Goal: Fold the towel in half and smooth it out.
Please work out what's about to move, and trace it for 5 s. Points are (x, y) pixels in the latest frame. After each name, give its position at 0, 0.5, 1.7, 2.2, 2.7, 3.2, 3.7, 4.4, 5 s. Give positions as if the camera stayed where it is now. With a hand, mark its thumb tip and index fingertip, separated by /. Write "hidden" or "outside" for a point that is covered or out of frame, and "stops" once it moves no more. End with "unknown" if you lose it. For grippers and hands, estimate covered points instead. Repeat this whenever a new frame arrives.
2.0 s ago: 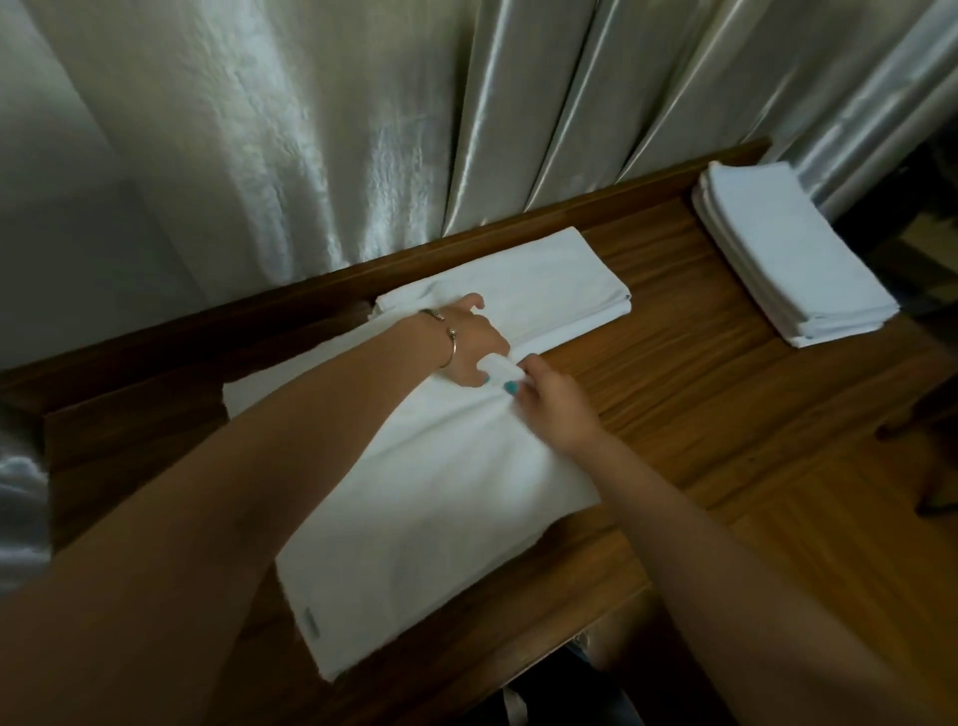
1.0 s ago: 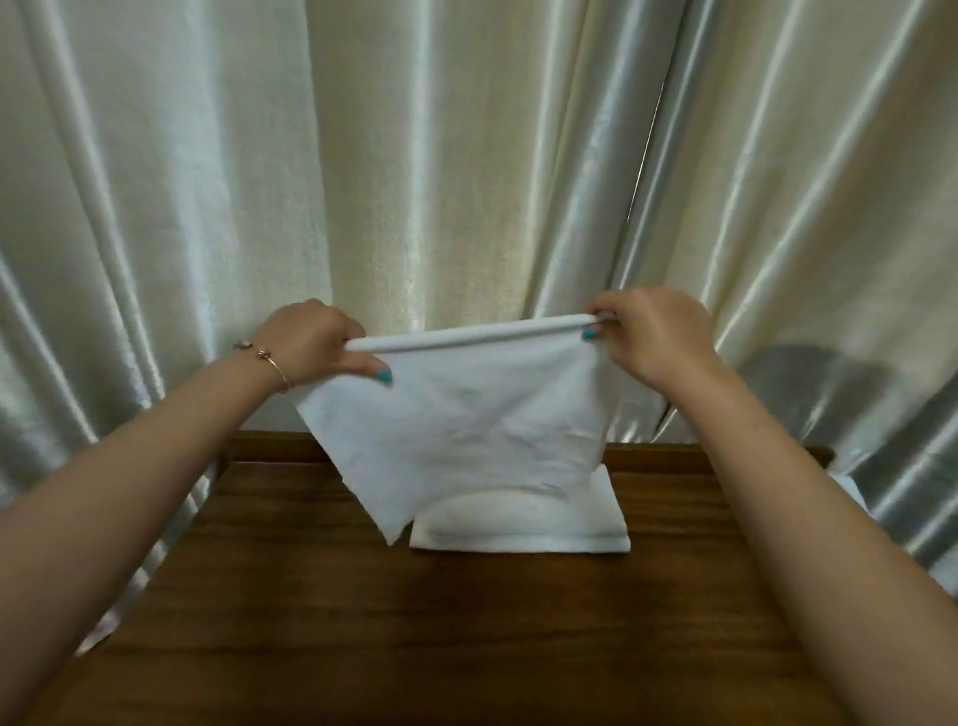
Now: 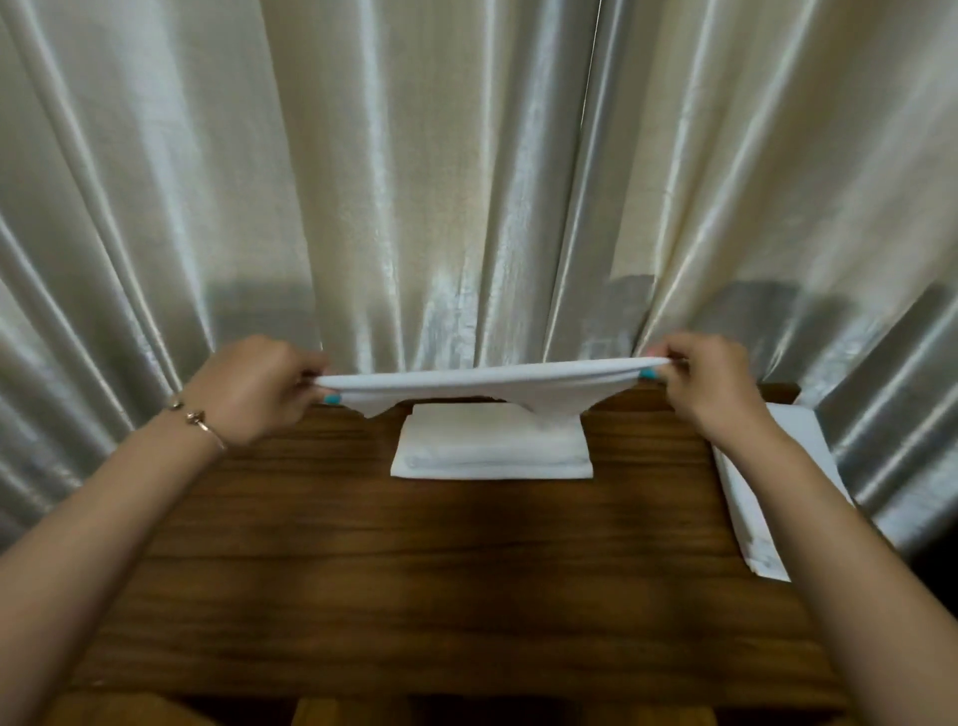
white towel with frayed edge: (494, 385) (509, 594) (501, 456) (510, 488) (501, 511) (506, 515) stops
left hand: (317, 391)/(321, 389) (383, 648)/(394, 640) (342, 419)/(341, 427) (402, 382)/(396, 386) (445, 562)/(417, 524) (415, 578)/(397, 581) (398, 563)/(400, 568) (401, 523)/(404, 528) (404, 597)/(398, 604)
right hand: (663, 370)/(644, 370) (662, 610)/(650, 620) (663, 378)/(662, 378) (605, 382)/(604, 379) (551, 598)/(552, 584) (594, 579)/(621, 586) (580, 587)/(617, 585) (632, 522)/(637, 525) (619, 589)/(630, 594)

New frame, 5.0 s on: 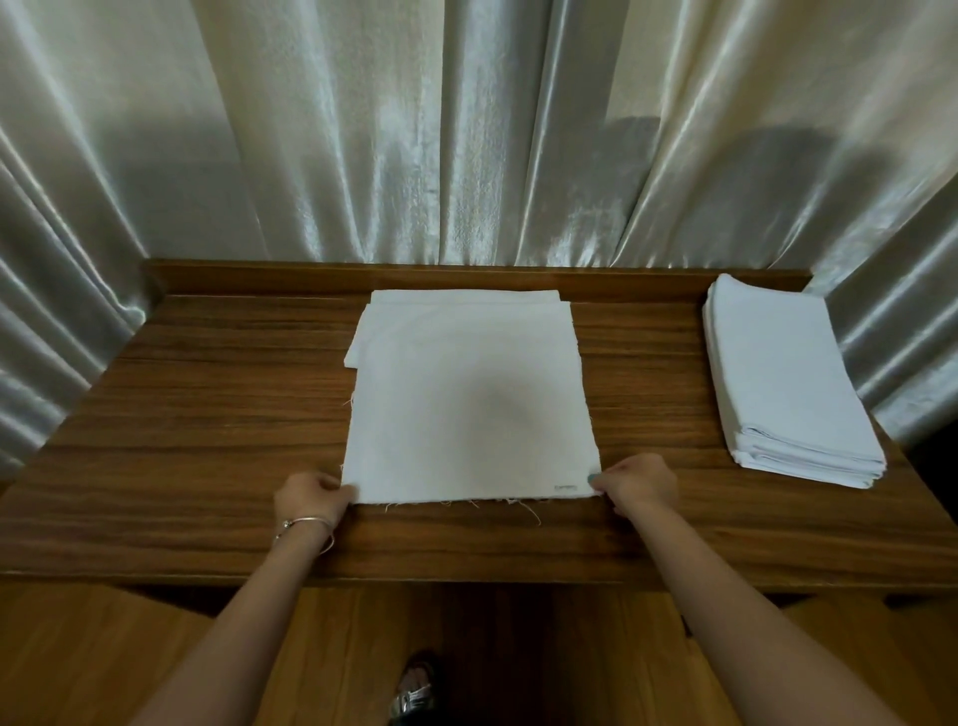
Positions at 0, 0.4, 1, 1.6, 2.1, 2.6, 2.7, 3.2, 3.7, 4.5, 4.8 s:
white towel with frayed edge: (472, 404) (471, 402) (470, 398) (466, 199) (457, 322) (445, 294) (446, 403) (443, 586) (458, 531) (460, 521) (456, 495)
left hand: (352, 485)/(346, 492) (373, 475)/(358, 487) (361, 469)/(347, 478) (256, 94)/(241, 71) (247, 138)/(250, 120) (226, 290)/(231, 263) (245, 414)/(254, 389) (273, 585)/(273, 582) (329, 479)/(329, 478) (447, 526)/(435, 486) (443, 489)/(436, 437)
right hand: (589, 477)/(601, 482) (576, 476)/(585, 471) (586, 474)/(598, 470) (680, 111)/(708, 96) (672, 156)/(684, 153) (679, 295)/(702, 266) (656, 408)/(674, 383) (620, 570)/(634, 555) (584, 460)/(597, 458) (495, 489)/(509, 442) (494, 465)/(510, 421)

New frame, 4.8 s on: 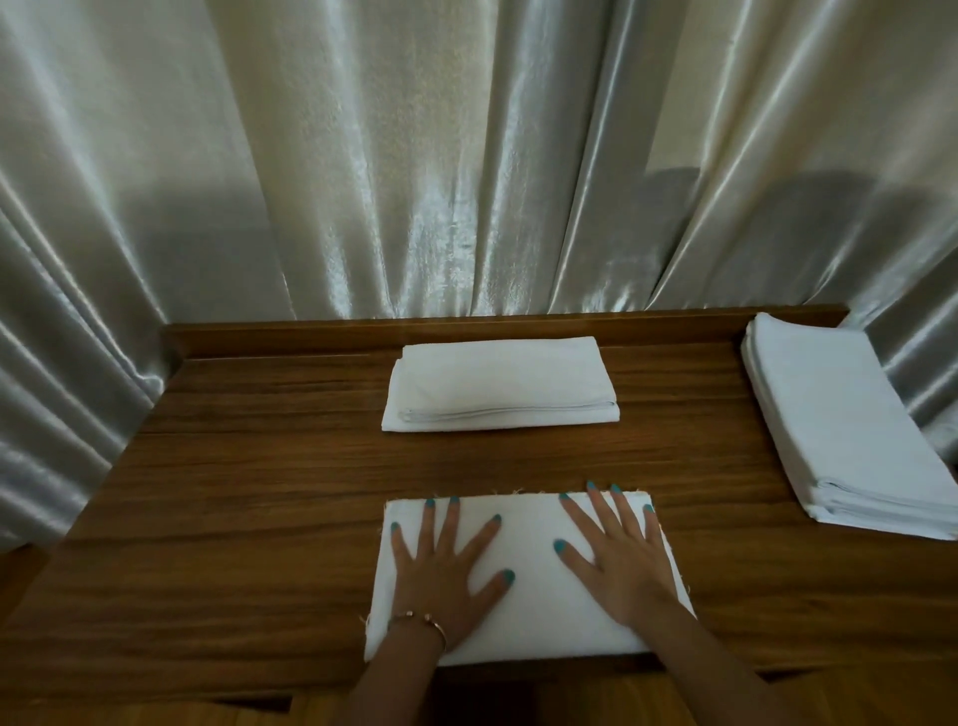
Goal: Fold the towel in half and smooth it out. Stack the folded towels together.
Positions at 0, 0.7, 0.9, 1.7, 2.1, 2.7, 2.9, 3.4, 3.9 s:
white towel with frayed edge: (524, 576) (518, 545) (520, 542) (504, 364) (500, 375) (502, 381) (501, 380) (500, 383) (509, 411)
left hand: (510, 571)/(494, 510) (444, 520)/(417, 472) (453, 519)/(385, 512) (426, 328)/(413, 342) (413, 352)/(405, 362) (477, 374)/(462, 347) (479, 373)/(462, 346) (436, 369)/(389, 391) (447, 394)/(423, 393)
right hand: (563, 540)/(570, 487) (592, 520)/(619, 475) (586, 518)/(657, 509) (577, 313)/(592, 331) (590, 343)/(598, 356) (543, 369)/(547, 341) (541, 369)/(545, 341) (566, 366)/(627, 375) (572, 400)/(599, 413)

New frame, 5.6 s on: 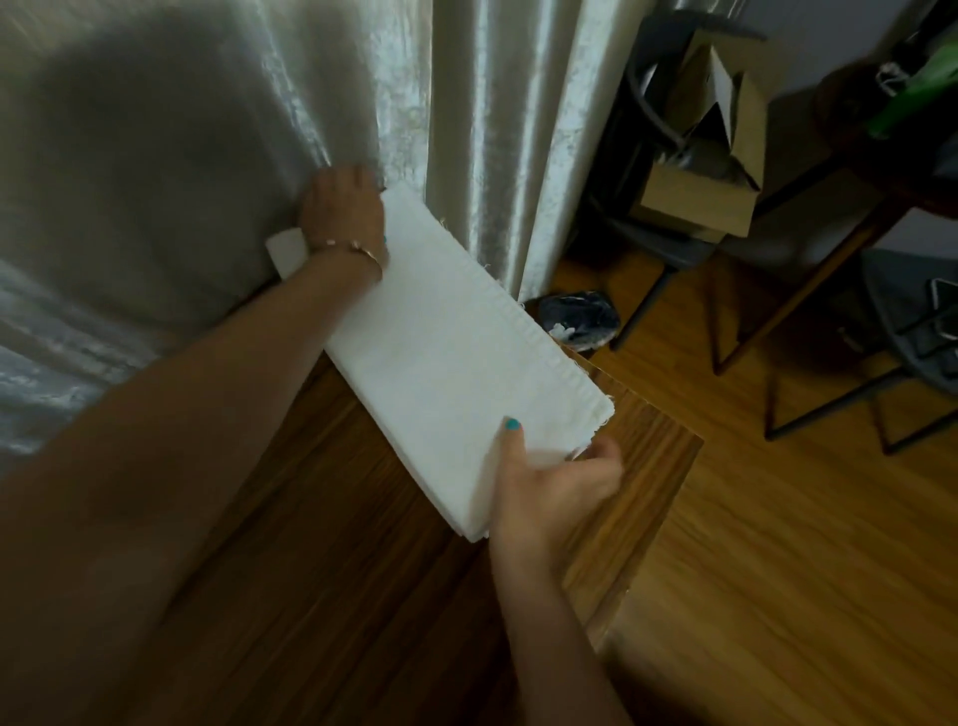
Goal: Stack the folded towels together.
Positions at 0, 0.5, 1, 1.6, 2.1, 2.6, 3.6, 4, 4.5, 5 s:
white towel with frayed edge: (442, 359) (436, 356) (432, 361) (467, 365) (463, 354) (462, 355) (475, 333) stops
left hand: (448, 225)/(407, 186) (466, 292)/(428, 236) (504, 346)/(464, 276) (492, 339)/(459, 274) (494, 337)/(460, 275) (499, 327)/(458, 269) (493, 280)/(438, 242) (480, 285)/(416, 242) (466, 263)/(400, 237) (448, 256)/(391, 223)
right hand: (514, 419)/(594, 430) (452, 411)/(496, 356) (426, 492)/(492, 387) (593, 423)/(631, 400) (555, 385)/(567, 393) (550, 380)/(567, 378) (575, 334)/(628, 289) (528, 390)/(521, 318) (513, 358)/(497, 302) (489, 355)/(473, 289)

